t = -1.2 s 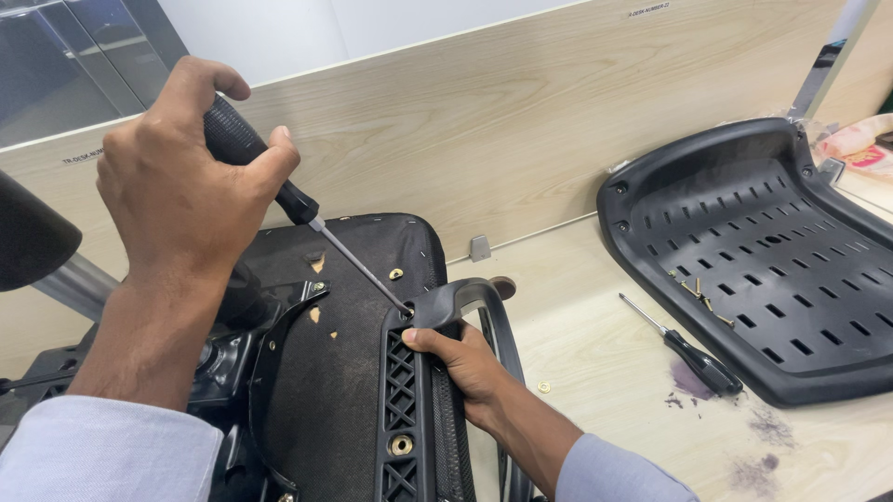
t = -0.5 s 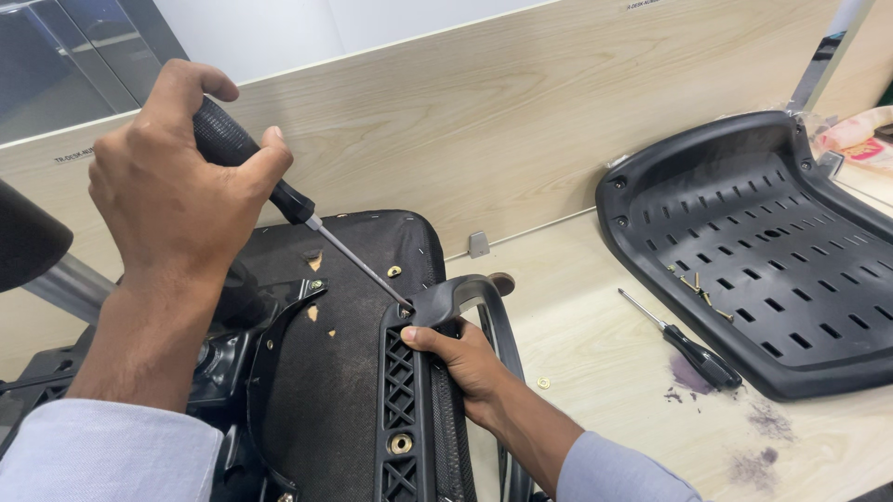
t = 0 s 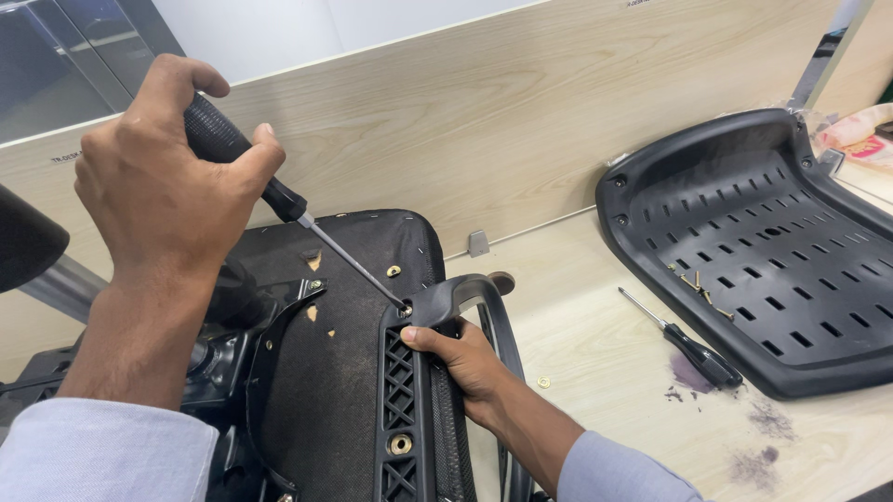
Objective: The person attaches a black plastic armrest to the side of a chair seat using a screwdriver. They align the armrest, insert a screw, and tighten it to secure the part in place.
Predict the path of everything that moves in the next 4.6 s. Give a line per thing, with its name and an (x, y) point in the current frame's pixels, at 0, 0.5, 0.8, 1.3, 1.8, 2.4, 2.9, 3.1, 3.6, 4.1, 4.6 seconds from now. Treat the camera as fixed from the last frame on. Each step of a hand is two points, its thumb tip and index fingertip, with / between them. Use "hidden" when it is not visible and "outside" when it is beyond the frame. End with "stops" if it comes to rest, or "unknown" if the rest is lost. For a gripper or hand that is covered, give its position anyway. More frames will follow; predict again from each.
large black-handled screwdriver: (289, 205) (294, 210) (301, 202) (310, 197) (317, 200) (294, 190) (320, 187) (330, 184) (343, 172) (360, 172) (356, 171)
left hand: (260, 127)/(220, 99) (252, 117)/(223, 79) (247, 109)/(223, 54) (278, 99)/(239, 69) (288, 107)/(249, 71) (239, 89)/(199, 63) (267, 103)/(217, 50) (292, 96)/(238, 31) (288, 69)/outside (325, 32)/(325, 15) (362, 35)/(311, 30)
right hand: (407, 335)/(413, 336) (401, 339)/(401, 344) (396, 341)/(399, 347) (397, 340)/(397, 346) (395, 344)/(398, 348) (416, 325)/(418, 323) stops

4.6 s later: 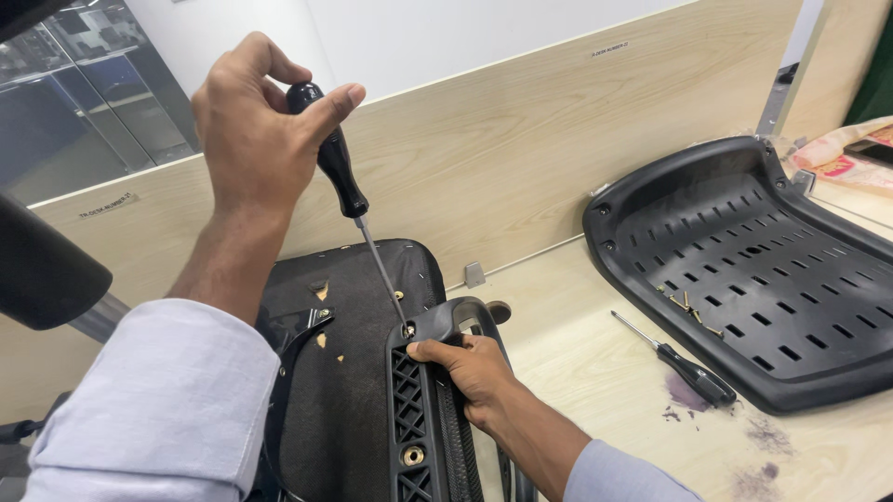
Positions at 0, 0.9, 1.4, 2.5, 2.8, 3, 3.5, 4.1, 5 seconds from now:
large black-handled screwdriver: (354, 205) (348, 205) (348, 204) (348, 200) (333, 209) (285, 222) (399, 275) (395, 288) (382, 298)
black plastic armrest: (427, 393) (428, 395) (428, 394) (429, 391) (429, 393) (429, 390) (429, 388) (429, 388) (448, 388)
left hand: (356, 87)/(311, 85) (320, 87)/(302, 79) (329, 100)/(308, 77) (323, 118)/(290, 89) (281, 131)/(252, 88) (260, 112)/(269, 86) (425, 316)/(424, 299) (427, 320)/(423, 308) (415, 326)/(412, 318)

